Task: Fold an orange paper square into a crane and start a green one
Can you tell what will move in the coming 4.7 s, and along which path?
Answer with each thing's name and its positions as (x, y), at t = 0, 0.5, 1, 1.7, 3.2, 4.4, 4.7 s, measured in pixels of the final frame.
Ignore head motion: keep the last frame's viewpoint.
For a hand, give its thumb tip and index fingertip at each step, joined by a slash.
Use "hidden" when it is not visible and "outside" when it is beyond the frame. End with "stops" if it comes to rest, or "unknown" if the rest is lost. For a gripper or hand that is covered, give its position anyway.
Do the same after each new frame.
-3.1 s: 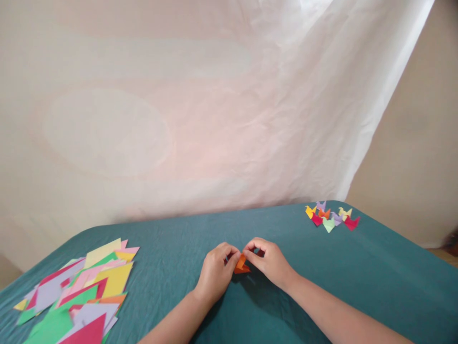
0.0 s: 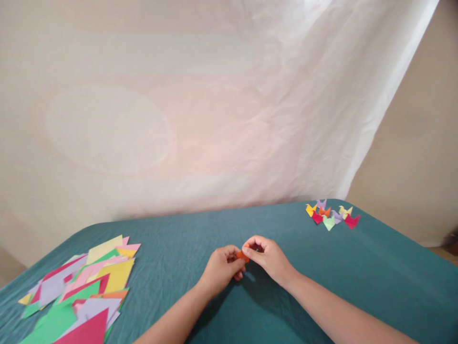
orange paper crane: (243, 256) (241, 253) (240, 249) (238, 255) (246, 258) (236, 248) (239, 247)
left hand: (248, 260)/(245, 262) (245, 256)/(243, 260) (239, 248)/(240, 253) (239, 248)/(239, 254) (246, 257)/(246, 263) (238, 252)/(240, 242) (238, 244)/(237, 244)

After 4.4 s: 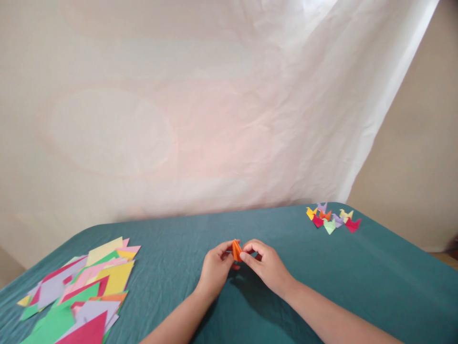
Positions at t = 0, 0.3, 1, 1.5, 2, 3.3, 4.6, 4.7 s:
orange paper crane: (237, 250) (239, 250) (240, 251) (241, 248) (241, 249) (243, 252) (244, 260) (247, 262)
left hand: (238, 255)/(240, 244) (238, 246)/(238, 247) (241, 252)/(242, 253) (239, 248)/(243, 247) (236, 245)/(238, 245) (238, 248)/(239, 250) (237, 257)/(242, 260) (236, 257)/(242, 260)

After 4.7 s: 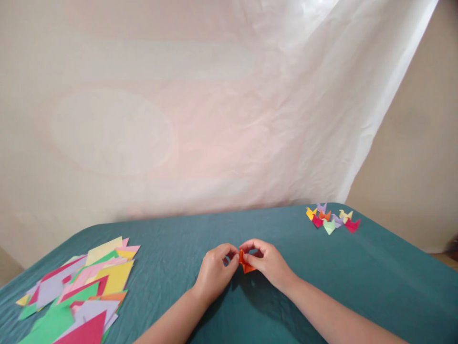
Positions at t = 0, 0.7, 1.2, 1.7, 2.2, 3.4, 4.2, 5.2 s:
orange paper crane: (246, 262) (249, 267) (249, 264) (248, 267) (247, 269) (236, 258) (242, 255) (246, 260)
left hand: (236, 256)/(241, 260) (239, 259)/(244, 264) (243, 252)/(244, 256) (242, 252)/(244, 257) (241, 252)/(245, 260) (232, 242)/(230, 248) (243, 251)/(243, 256) (244, 263)/(245, 270)

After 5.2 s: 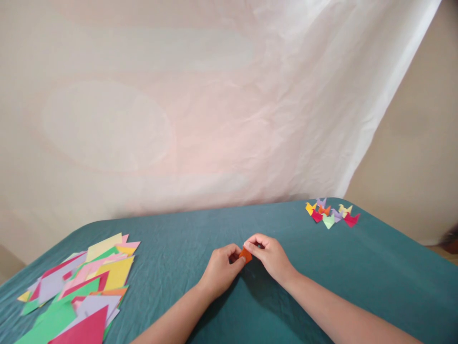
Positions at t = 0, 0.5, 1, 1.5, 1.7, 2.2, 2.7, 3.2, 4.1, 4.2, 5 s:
orange paper crane: (245, 255) (239, 241) (242, 240) (239, 247) (240, 242) (245, 250) (240, 243) (242, 239) (240, 245) stops
left hand: (244, 258)/(244, 264) (239, 244)/(240, 249) (241, 246)/(235, 244) (241, 248)/(242, 249) (243, 248)/(245, 250) (244, 255)/(244, 264) (244, 249)/(242, 252) (243, 249)/(242, 252) (238, 242)/(239, 249) (239, 242)/(239, 250) (242, 247)/(241, 254)
right hand: (247, 243)/(246, 251) (246, 243)/(240, 245) (246, 243)/(247, 245) (243, 248)/(245, 252) (242, 248)/(245, 250) (243, 247)/(244, 252) (244, 245)/(246, 253) (246, 243)/(248, 251) (246, 245)/(240, 246) (248, 242)/(241, 240) (244, 246)/(243, 251)

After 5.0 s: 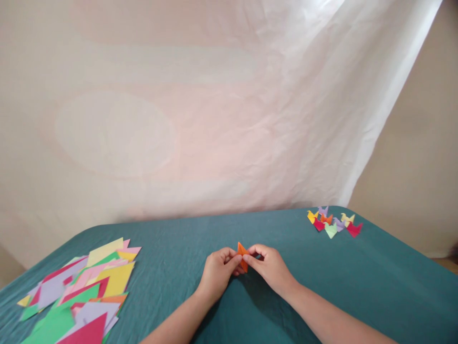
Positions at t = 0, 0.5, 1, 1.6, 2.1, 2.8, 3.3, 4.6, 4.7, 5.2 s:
left hand: (243, 255)/(242, 263) (244, 255)/(243, 261) (246, 257)/(246, 256) (242, 261)/(243, 261) (241, 255)/(236, 249) (239, 256)/(239, 254) (241, 253)/(240, 259) (240, 258)/(242, 267) (240, 259)/(242, 266) (236, 250)/(236, 254)
right hand: (245, 255)/(245, 260) (246, 255)/(245, 260) (250, 257)/(249, 260) (246, 257)/(245, 259) (248, 254)/(248, 246) (249, 254)/(243, 254) (247, 256)/(244, 255) (244, 258)/(243, 263) (244, 258)/(245, 263) (247, 250)/(244, 255)

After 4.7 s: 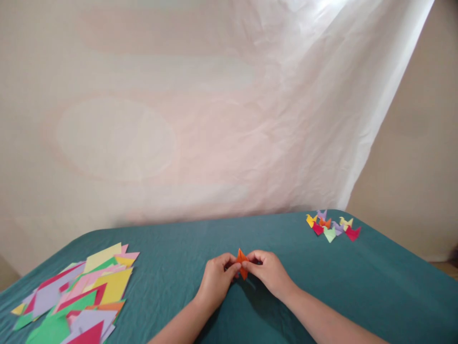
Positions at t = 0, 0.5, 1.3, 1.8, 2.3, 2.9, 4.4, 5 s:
left hand: (239, 264)/(241, 272) (235, 255)/(235, 260) (239, 259)/(239, 260) (240, 261)/(240, 258) (236, 259)/(234, 251) (237, 261)/(239, 253) (238, 263)/(242, 263) (244, 263)/(242, 263)
right hand: (243, 263)/(244, 268) (246, 255)/(243, 260) (246, 256)/(242, 259) (245, 256)/(242, 260) (246, 255)/(240, 263) (244, 261)/(242, 260) (243, 266)/(243, 263) (244, 261)/(246, 268)

